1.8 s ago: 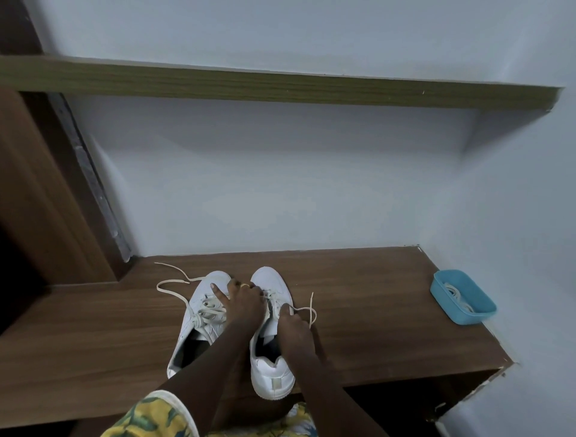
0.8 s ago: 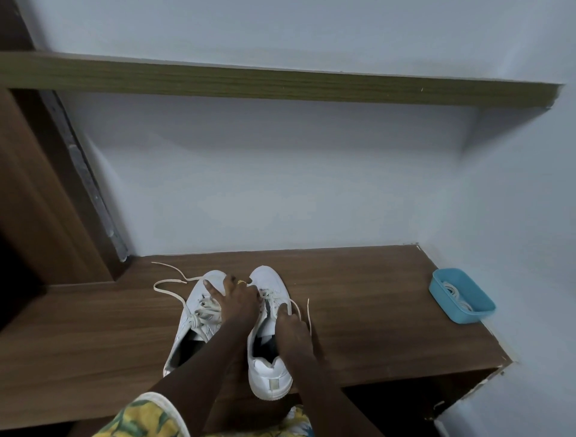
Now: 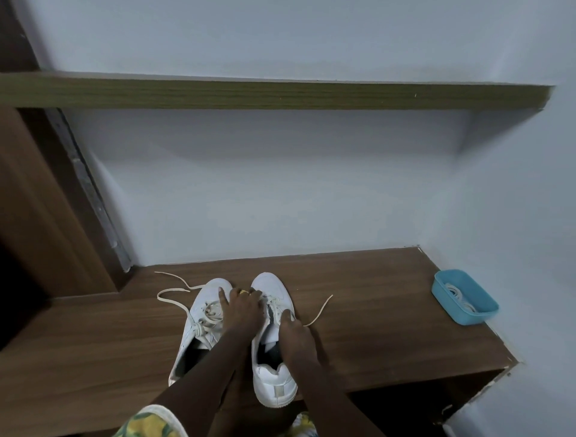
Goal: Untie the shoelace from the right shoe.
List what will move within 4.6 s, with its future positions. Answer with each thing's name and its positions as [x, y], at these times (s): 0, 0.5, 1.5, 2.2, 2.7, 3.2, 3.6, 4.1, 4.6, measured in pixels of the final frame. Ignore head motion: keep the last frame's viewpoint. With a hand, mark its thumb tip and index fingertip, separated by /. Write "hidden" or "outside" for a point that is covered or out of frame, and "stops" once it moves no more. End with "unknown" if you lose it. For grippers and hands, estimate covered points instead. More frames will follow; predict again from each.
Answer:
cream shoelace: [275, 306] [273, 306] [273, 306] [270, 304] [269, 305] [253, 303] stops
left hand: [260, 296]/[260, 292] [245, 307]/[252, 300] [252, 302]/[252, 302] [250, 298]/[246, 294] [241, 301]/[239, 301] [222, 300]/[213, 301] [234, 296]/[228, 292] [282, 361]/[275, 341] [255, 301]/[255, 319]
right hand: [291, 324]/[289, 306] [290, 322]/[288, 307] [292, 323]/[289, 307] [291, 323]/[290, 305] [290, 324]/[289, 306] [292, 325]/[290, 305] [283, 328]/[284, 307] [282, 302]/[286, 311] [271, 298]/[266, 299]

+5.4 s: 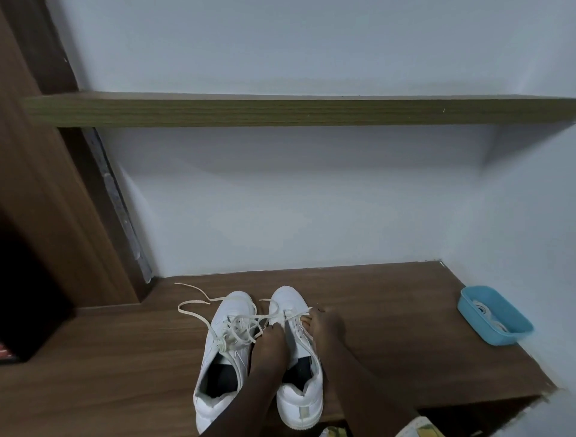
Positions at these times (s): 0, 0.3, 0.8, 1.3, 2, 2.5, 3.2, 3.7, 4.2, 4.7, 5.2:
cream shoelace: [288, 315] [283, 315] [286, 316] [287, 315] [294, 315] [290, 316] [287, 318] [290, 318] [293, 318] [302, 317] [304, 317]
left hand: [274, 332]/[277, 324] [280, 338]/[276, 331] [273, 333]/[277, 325] [278, 343]/[274, 335] [271, 334]/[274, 324] [276, 340]/[278, 328] [279, 344]/[281, 336] unknown
right hand: [309, 313]/[305, 315] [289, 313]/[286, 304] [307, 311]/[305, 307] [305, 305]/[300, 297] [321, 310]/[319, 305] [305, 311]/[303, 308] [303, 311]/[306, 305] unknown

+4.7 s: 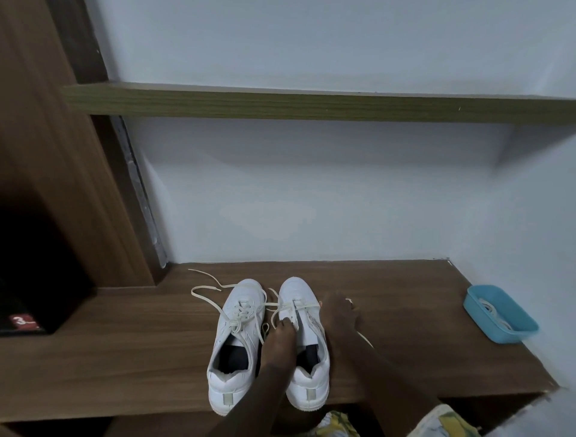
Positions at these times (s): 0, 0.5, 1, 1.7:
cream shoelace: [311, 306] [312, 306] [314, 306] [326, 315]

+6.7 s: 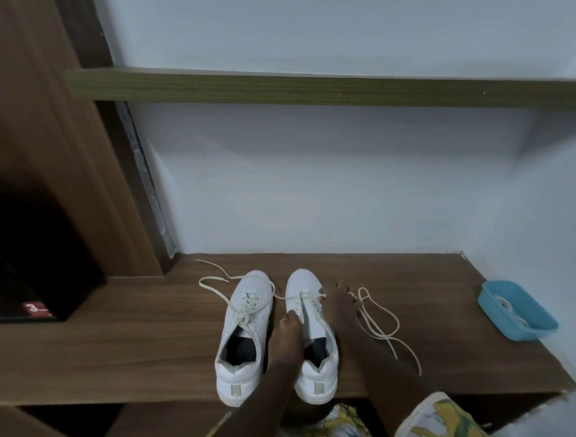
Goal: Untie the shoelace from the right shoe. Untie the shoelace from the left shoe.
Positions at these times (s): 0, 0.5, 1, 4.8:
cream shoelace: [373, 320] [375, 321] [377, 323] [495, 402]

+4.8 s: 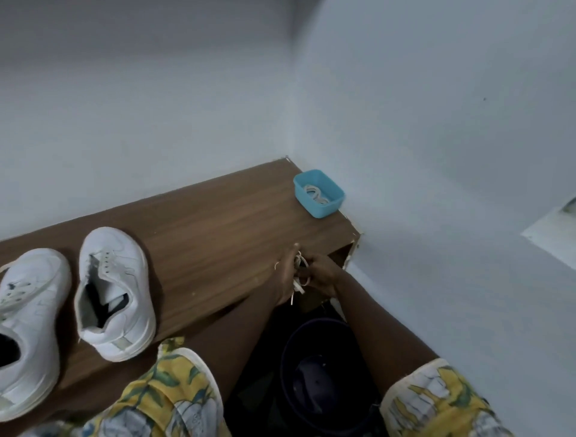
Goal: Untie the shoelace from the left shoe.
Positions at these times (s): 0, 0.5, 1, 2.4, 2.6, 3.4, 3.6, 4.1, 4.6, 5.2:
white sneaker: [114, 293] [114, 293] [114, 293] [72, 308] [74, 300] [34, 301] stops
white sneaker: [27, 329] [27, 329] [27, 329] [27, 329] [27, 329] [27, 329] [47, 324] [60, 319] [88, 306] [75, 310]
cream shoelace: [299, 272] [334, 334] [324, 386] hidden hidden hidden hidden hidden hidden hidden
cream shoelace: [13, 296] [13, 296] [13, 296] [13, 296] [13, 296] [13, 296] outside [45, 293] [80, 282] [78, 280]
right hand: [298, 278]/[288, 266] [335, 326]/[334, 323] [345, 347]/[336, 343] [117, 276]/[126, 269] [139, 266]/[139, 264] [85, 268]/[87, 263] [19, 311]/[34, 302] [38, 312]/[41, 304] [71, 286]/[79, 288] [77, 287]/[70, 288]

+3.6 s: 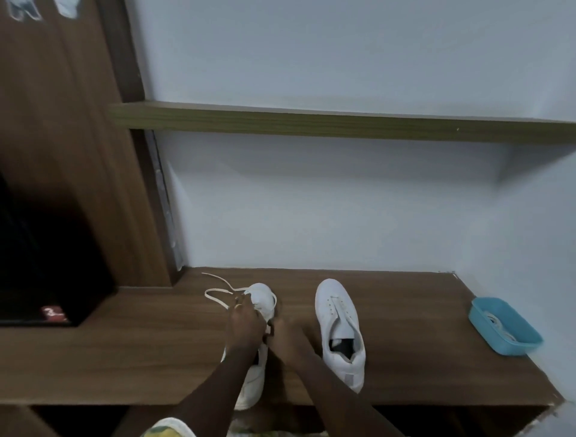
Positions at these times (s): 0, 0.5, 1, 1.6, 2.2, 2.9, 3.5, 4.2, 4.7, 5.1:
white sneaker: [253, 342] [262, 344] [286, 344] stops
cream shoelace: [225, 294] [264, 319] [285, 321] [286, 319] [289, 318] [286, 309] [295, 285] [303, 271] [308, 281] [311, 279]
left hand: [251, 313]/[248, 301] [257, 326]/[265, 321] [277, 323]/[278, 327] [273, 327]/[283, 326] [284, 305]/[281, 322] [278, 299]/[268, 306] [274, 258]/[278, 256] [263, 205]/[273, 203] [238, 198]/[250, 203] [251, 183]/[257, 169]
right hand: [268, 328]/[271, 325] [272, 334]/[270, 328] [297, 325]/[295, 327] [295, 326]/[290, 325] [298, 327]/[294, 321] [295, 297]/[298, 302] [304, 265]/[302, 266] [317, 224]/[315, 212] [323, 214]/[325, 204] [333, 192]/[325, 186]

